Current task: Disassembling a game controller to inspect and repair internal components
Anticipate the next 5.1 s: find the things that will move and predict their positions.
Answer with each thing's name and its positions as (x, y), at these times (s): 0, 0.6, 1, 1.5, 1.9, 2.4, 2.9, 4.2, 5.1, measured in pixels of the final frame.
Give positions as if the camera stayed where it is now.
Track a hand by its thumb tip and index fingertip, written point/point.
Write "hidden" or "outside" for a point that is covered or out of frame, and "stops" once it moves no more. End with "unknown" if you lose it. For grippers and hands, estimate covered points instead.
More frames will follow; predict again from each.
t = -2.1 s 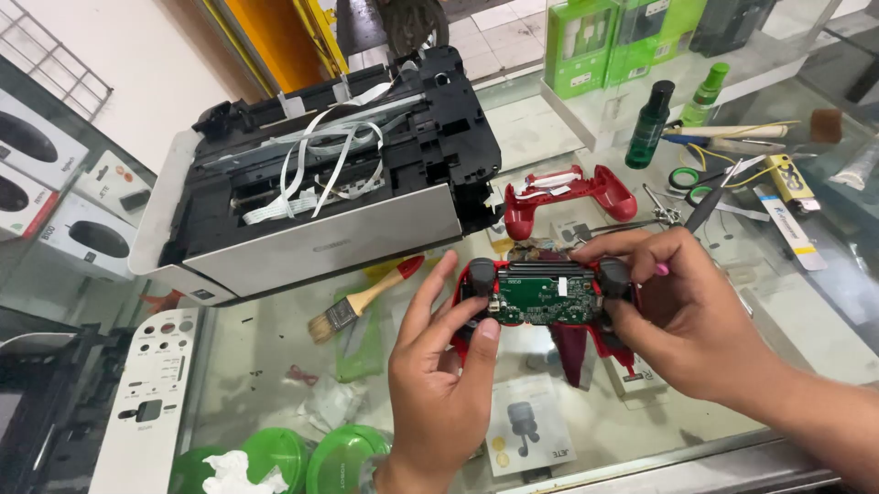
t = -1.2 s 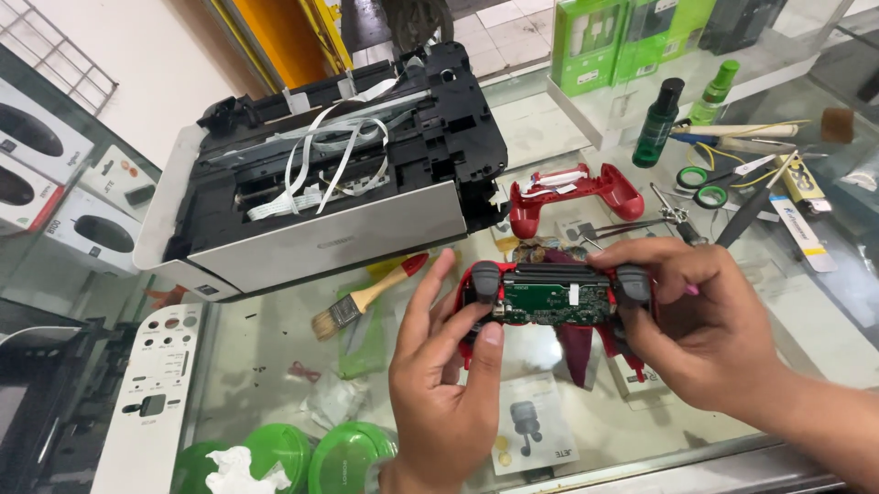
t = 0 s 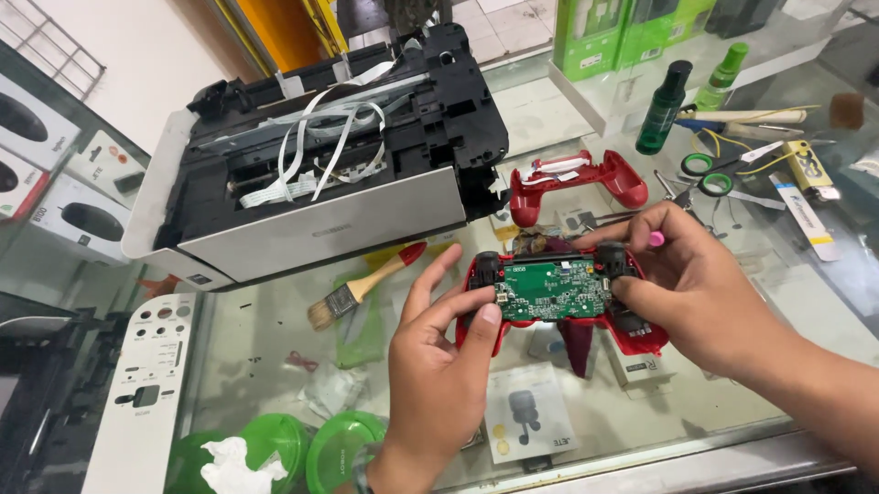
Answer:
opened red game controller with green circuit board: (552, 291) (551, 285) (529, 288) (541, 291) (546, 298) (546, 313) (546, 318) (538, 337) (549, 351)
black screwdriver with pink cap: (655, 242) (661, 242) (651, 263) (668, 254) (663, 259) (650, 266) (655, 274) (651, 294) (647, 288)
left hand: (490, 307)/(504, 296) (484, 307)/(499, 285) (499, 304)/(478, 275) (523, 355)/(499, 326) (528, 325)/(515, 286) (529, 332)/(518, 299) (524, 339)/(522, 306) (527, 360)/(512, 333) (569, 385)/(522, 331)
right hand: (616, 282)/(641, 253) (620, 283)/(642, 254) (608, 311)/(613, 264) (629, 295)/(627, 258) (628, 298)/(621, 261) (620, 304)/(609, 267) (623, 310)/(608, 273) (617, 331)/(599, 292) (618, 326)/(596, 291)

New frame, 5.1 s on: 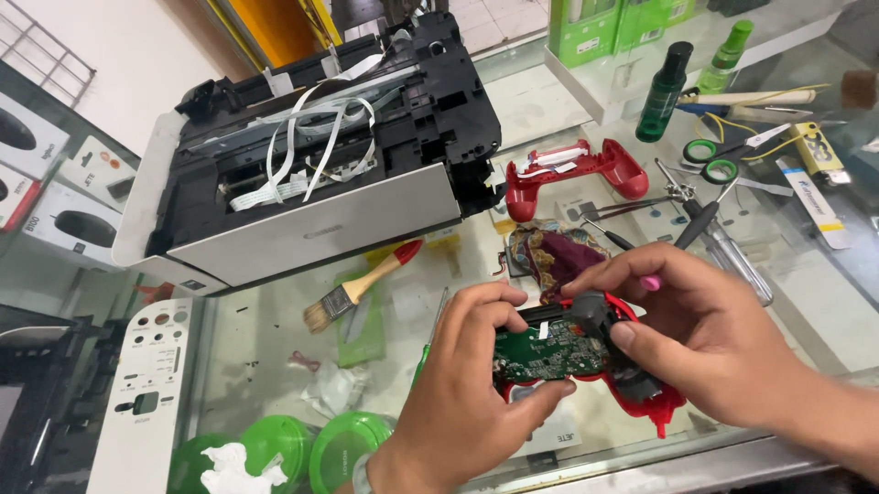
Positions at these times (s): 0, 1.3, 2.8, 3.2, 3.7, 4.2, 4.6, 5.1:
opened red game controller with green circuit board: (547, 351) (552, 363) (529, 354) (555, 391) (566, 404) stops
black screwdriver with pink cap: (648, 284) (636, 290) (755, 238) (715, 293) (678, 303) (651, 288) (646, 285) (646, 278)
left hand: (568, 386)/(519, 332) (519, 330)/(520, 326) (501, 332)/(539, 292) (531, 367)/(574, 337) (543, 381)/(586, 349) (539, 368)/(576, 352) (538, 368)/(578, 355) (534, 366)/(586, 349)
right hand: (618, 325)/(594, 288) (602, 327)/(576, 296) (862, 290)/(797, 172) (854, 261)/(754, 265) (741, 268)/(684, 279) (701, 227)/(665, 268) (700, 210)/(661, 259) (695, 194)/(657, 246)

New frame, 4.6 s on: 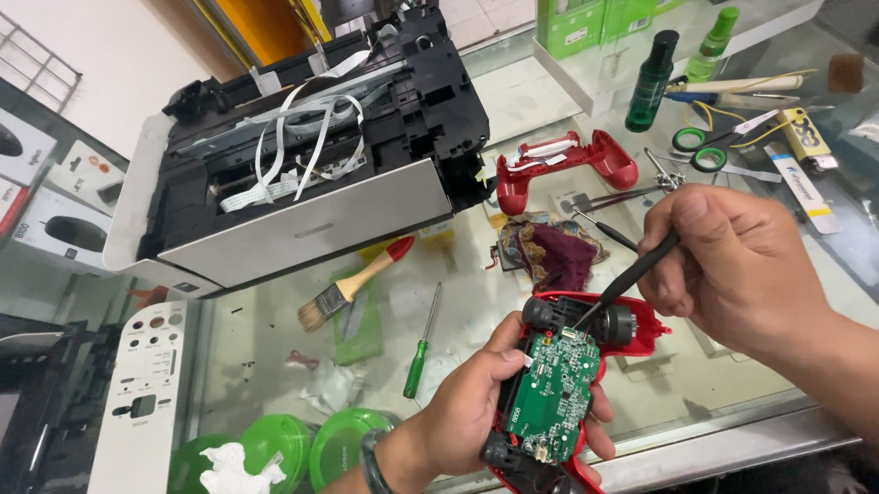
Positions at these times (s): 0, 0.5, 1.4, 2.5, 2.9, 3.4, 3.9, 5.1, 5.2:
opened red game controller with green circuit board: (556, 394) (556, 393) (551, 342) (563, 344) (563, 347) (561, 350) (571, 353) (559, 359) (547, 347)
black screwdriver with pink cap: (635, 273) (635, 266) (629, 363) (647, 406) (654, 423) (619, 396) (610, 390) hidden hidden
left hand: (532, 358)/(570, 344) (527, 356)/(578, 338) (513, 345)/(516, 270) (554, 405)/(489, 319) (546, 401)/(495, 312) (546, 410)/(466, 321) (557, 414)/(471, 326) (504, 386)/(498, 301) (494, 374)/(485, 293)
right hand: (686, 196)/(650, 247) (681, 181)/(645, 234) (577, 394)/(554, 344) (766, 411)/(794, 365) (700, 439)/(689, 420) (667, 394)/(642, 390) (676, 392)/(636, 380) (788, 307)/(805, 296) (779, 332)/(777, 266)

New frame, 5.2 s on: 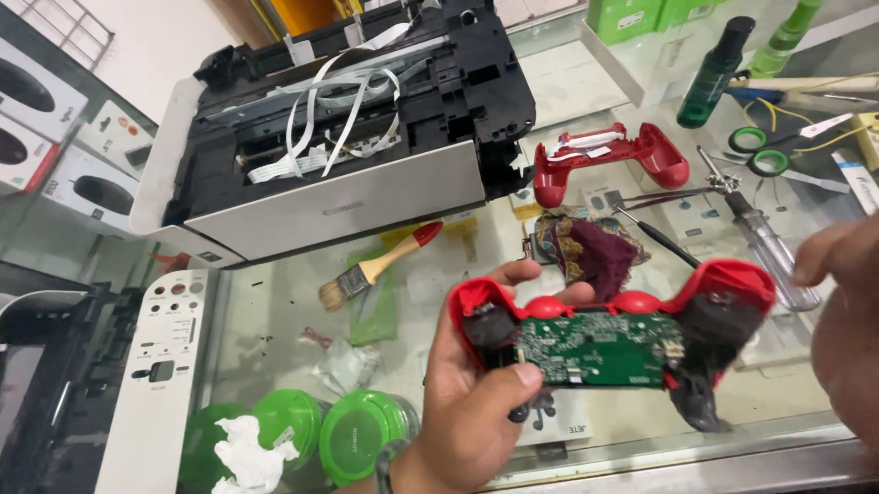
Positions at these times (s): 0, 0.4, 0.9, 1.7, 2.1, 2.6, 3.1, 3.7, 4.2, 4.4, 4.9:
opened red game controller with green circuit board: (596, 349) (581, 342) (593, 293) (633, 329) (621, 329) (606, 326) (519, 351) (542, 367) (539, 351) (518, 339) (540, 360)
black screwdriver with pink cap: hidden (751, 271) (764, 247) hidden hidden (795, 234) (753, 282) (702, 342) (688, 344) (714, 337) (689, 343)
left hand: (536, 373)/(530, 286) (525, 365)/(505, 290) (541, 361)/(482, 247) (565, 353)/(539, 333) (542, 327)/(542, 325) (523, 336)/(487, 256) (566, 417)/(487, 265) (577, 423)/(478, 260) (572, 411)/(501, 281) (559, 402)/(490, 274) (576, 405)/(501, 290)
right hand: (841, 352)/(844, 280) (699, 338)/(665, 292) (722, 290)/(682, 253) (800, 382)/(753, 298) (769, 395)/(731, 307) (767, 304)/(694, 261) (777, 353)/(796, 364) (736, 332)/(698, 311) (723, 335)/(691, 313) (745, 319)/(717, 303) (760, 332)/(699, 323)

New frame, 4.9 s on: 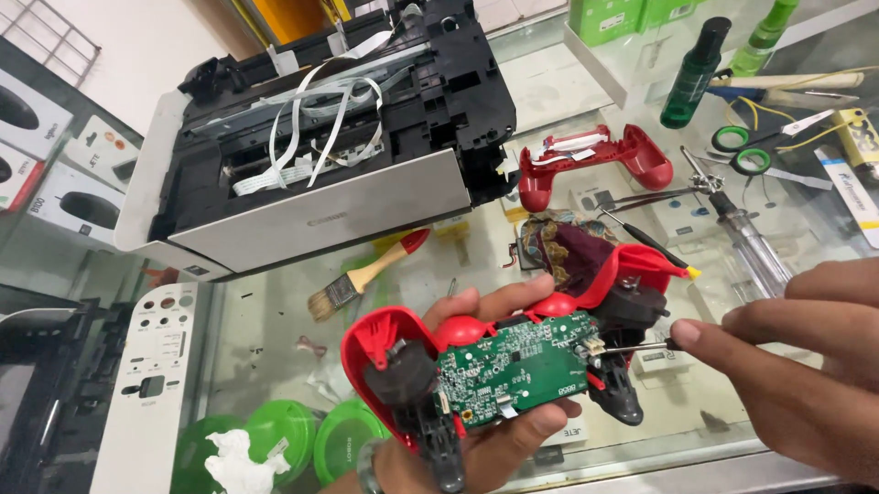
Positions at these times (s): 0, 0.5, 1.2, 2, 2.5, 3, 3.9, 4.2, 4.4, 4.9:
opened red game controller with green circuit board: (518, 368) (503, 379) (504, 373) (590, 392) (589, 395) (591, 398) (560, 366) (570, 373) (570, 368) (588, 381)
black screwdriver with pink cap: (672, 344) (659, 349) (661, 343) (614, 443) (607, 446) (597, 444) (707, 444) (662, 444) (653, 445) (652, 462)
left hand: (555, 413)/(477, 298) (544, 419)/(457, 305) (512, 406)/(479, 304) (571, 456)/(610, 323) (570, 461)/(611, 335) (580, 445)/(610, 339) (568, 411)/(569, 309) (581, 420)/(586, 309) (581, 411)/(590, 306) (588, 435)/(609, 316)
right hand: (741, 332)/(681, 325) (680, 339)/(667, 321) (681, 347)/(675, 318) (639, 426)/(620, 417) (642, 439)/(617, 431) (634, 440)/(608, 426) (622, 434)/(640, 367) (603, 425)/(602, 366) (608, 424)/(598, 372) (614, 438)/(611, 367)

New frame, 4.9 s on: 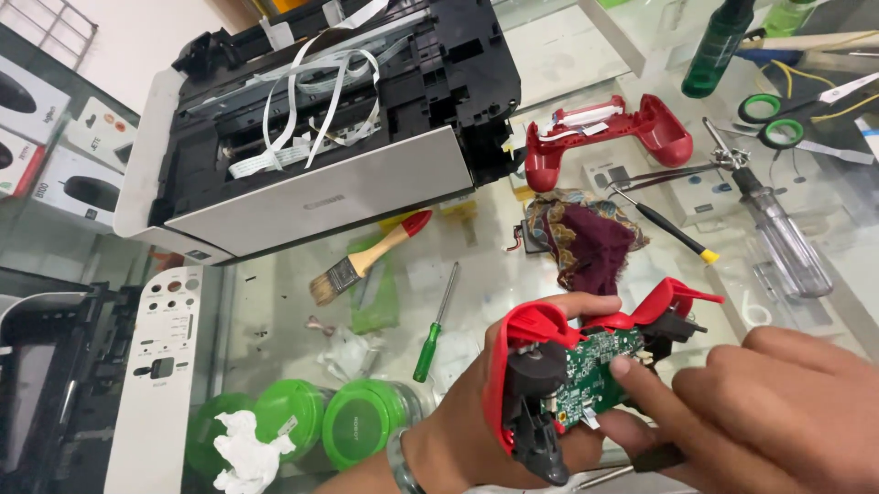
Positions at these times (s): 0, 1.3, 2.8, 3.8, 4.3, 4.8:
opened red game controller with green circuit board: (591, 373) (595, 402) (607, 407) (583, 369) (543, 299) (518, 273)
black screwdriver with pink cap: (655, 458) (695, 488) (693, 470) (663, 414) (631, 268) (639, 255)
left hand: (588, 430)/(615, 305) (620, 460)/(548, 372) (620, 479)/(584, 375) (614, 428)/(591, 288) (494, 309)/(531, 238) (464, 256)/(526, 251)
right hand: (616, 431)/(616, 359) (626, 445)/(616, 385) (635, 440)/(613, 363) (604, 415)/(604, 327) (577, 293)/(565, 281) (594, 248)/(581, 252)

